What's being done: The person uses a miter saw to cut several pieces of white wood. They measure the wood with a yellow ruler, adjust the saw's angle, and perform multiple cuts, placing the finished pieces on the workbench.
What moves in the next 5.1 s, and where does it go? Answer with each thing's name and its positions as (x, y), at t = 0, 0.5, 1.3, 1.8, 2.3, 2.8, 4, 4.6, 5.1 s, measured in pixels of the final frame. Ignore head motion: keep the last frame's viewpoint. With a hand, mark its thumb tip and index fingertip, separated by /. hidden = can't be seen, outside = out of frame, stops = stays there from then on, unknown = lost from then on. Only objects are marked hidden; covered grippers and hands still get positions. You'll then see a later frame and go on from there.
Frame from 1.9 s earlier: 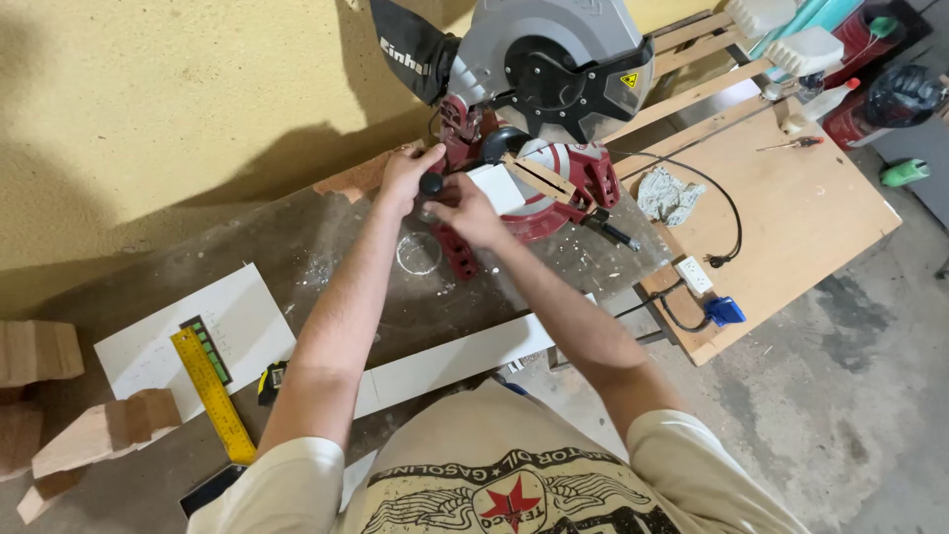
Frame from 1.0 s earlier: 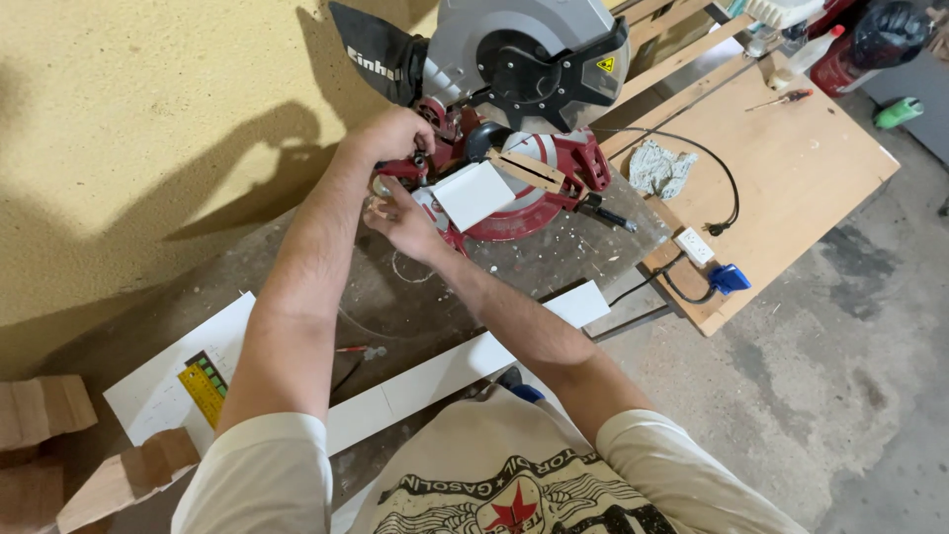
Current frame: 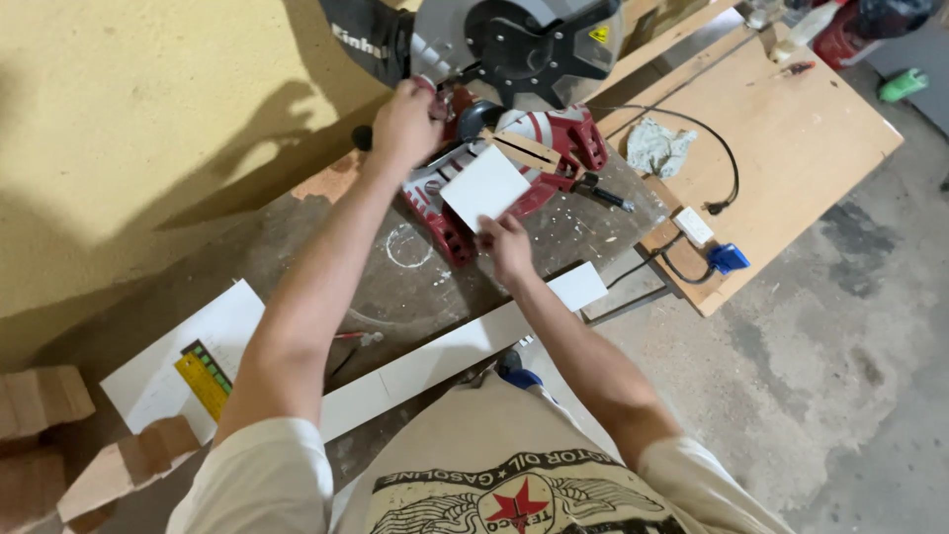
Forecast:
small white wood piece: (485, 188) (364, 298) (547, 399) hidden hidden hidden hidden hidden hidden
left hand: (444, 123)/(434, 98) (357, 290)/(374, 305) (543, 410)/(534, 405) (463, 342)/(458, 348) (497, 350)/(494, 358) (600, 320)/(594, 328) (672, 280)/(653, 285) (673, 296)/(657, 296) (567, 314)/(559, 303)
right hand: (482, 218)/(483, 220) (433, 310)/(430, 315) (601, 449)/(600, 449) (650, 461)/(647, 462) (682, 345)/(678, 347) (749, 199)/(733, 183) (722, 217)/(722, 218) (704, 231)/(707, 234) (675, 174)/(671, 176)

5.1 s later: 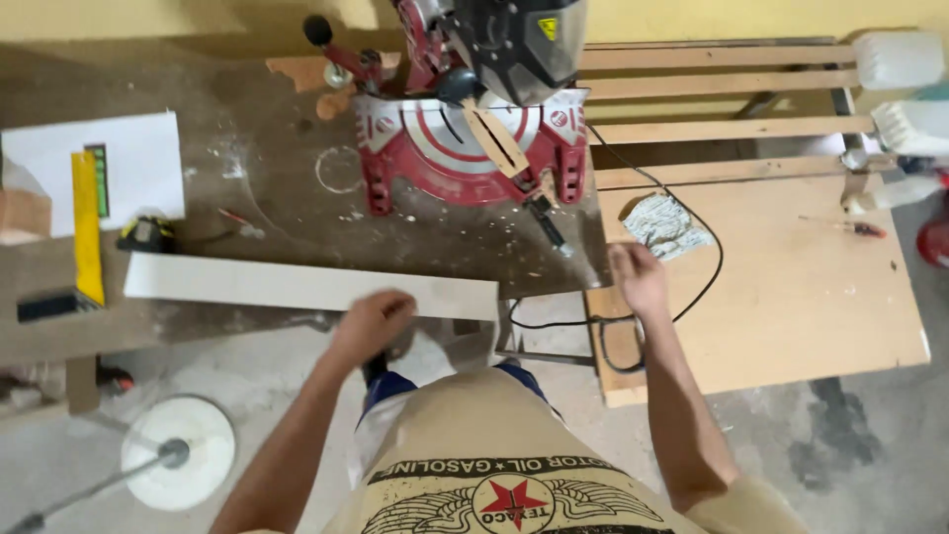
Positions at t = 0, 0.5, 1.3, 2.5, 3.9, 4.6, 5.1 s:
red and silver miter saw: (474, 96) (487, 96) (489, 88) (487, 76) (489, 95) (499, 99) (497, 98)
long white board: (308, 288) (308, 288) (264, 300) (230, 295) stops
left hand: (411, 312)/(414, 298) (394, 183)/(342, 133) (386, 180)/(342, 127) (386, 179)/(343, 130) (393, 191)/(351, 141) stops
right hand: (613, 247)/(612, 248) (536, 214)/(544, 228) (410, 320)/(404, 270) (523, 209)/(520, 228) (530, 213)/(528, 237) (498, 230)/(484, 250) (496, 221)/(478, 251)

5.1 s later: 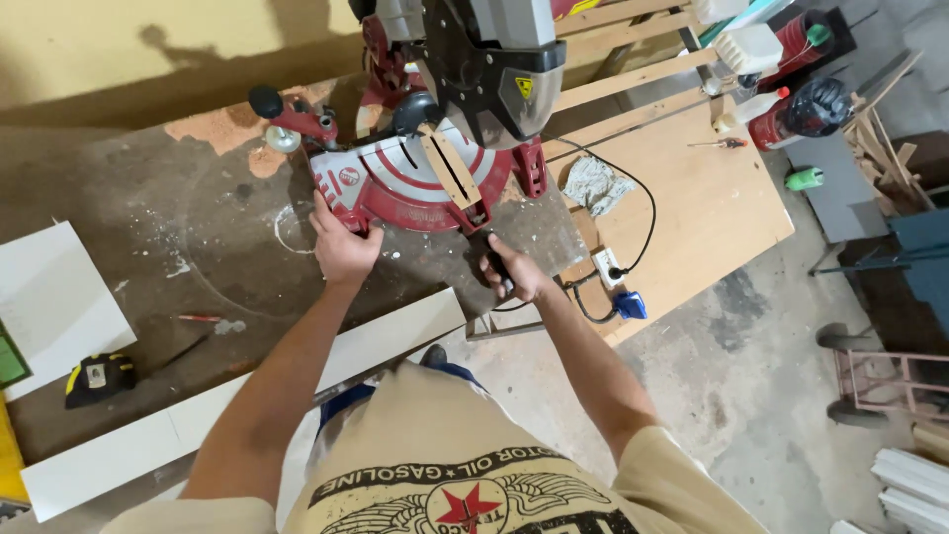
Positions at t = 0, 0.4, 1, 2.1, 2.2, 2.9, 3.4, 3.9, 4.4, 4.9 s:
left hand: (371, 230)/(314, 193) (366, 221)/(311, 187) (369, 219)/(309, 183) (370, 219)/(310, 185) (369, 218)/(310, 185) (367, 217)/(309, 186) (369, 216)/(311, 186) (368, 216)/(310, 185) (373, 225)/(344, 191) (445, 247)/(489, 208)
right hand: (492, 233)/(480, 265) (488, 236)/(474, 255) (478, 238)/(464, 265) (481, 234)/(457, 262) (478, 234)/(460, 261) (502, 222)/(460, 255) (474, 243)/(461, 259) (473, 243)/(461, 259) (460, 274)/(468, 273) (467, 279)/(473, 257)

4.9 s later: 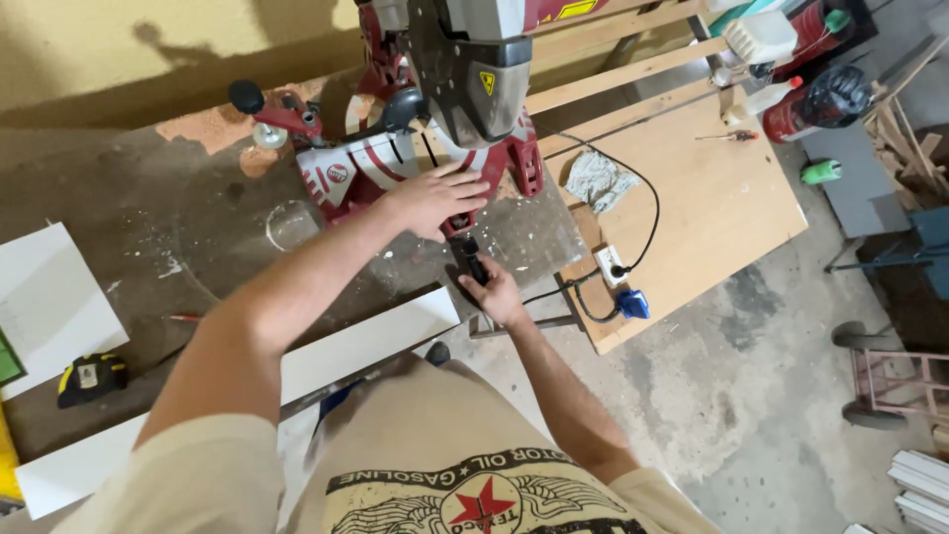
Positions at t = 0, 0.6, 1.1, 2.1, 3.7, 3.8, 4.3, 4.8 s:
yellow try square with black handle: (6, 460) (6, 460) (6, 460) (6, 460) (421, 247) (430, 230) (443, 212) (435, 213)
left hand: (439, 244)/(484, 205) (439, 241)/(483, 204) (440, 241)/(482, 205) (388, 318)/(382, 287) (381, 207)/(394, 194) (378, 187)/(388, 176) (367, 177)/(383, 163) (370, 177)/(381, 167)
right hand: (461, 277)/(468, 254) (459, 271)/(459, 258) (462, 270)/(462, 254) (479, 265)/(478, 255) (439, 271)/(431, 260) (442, 257)/(441, 250) unknown

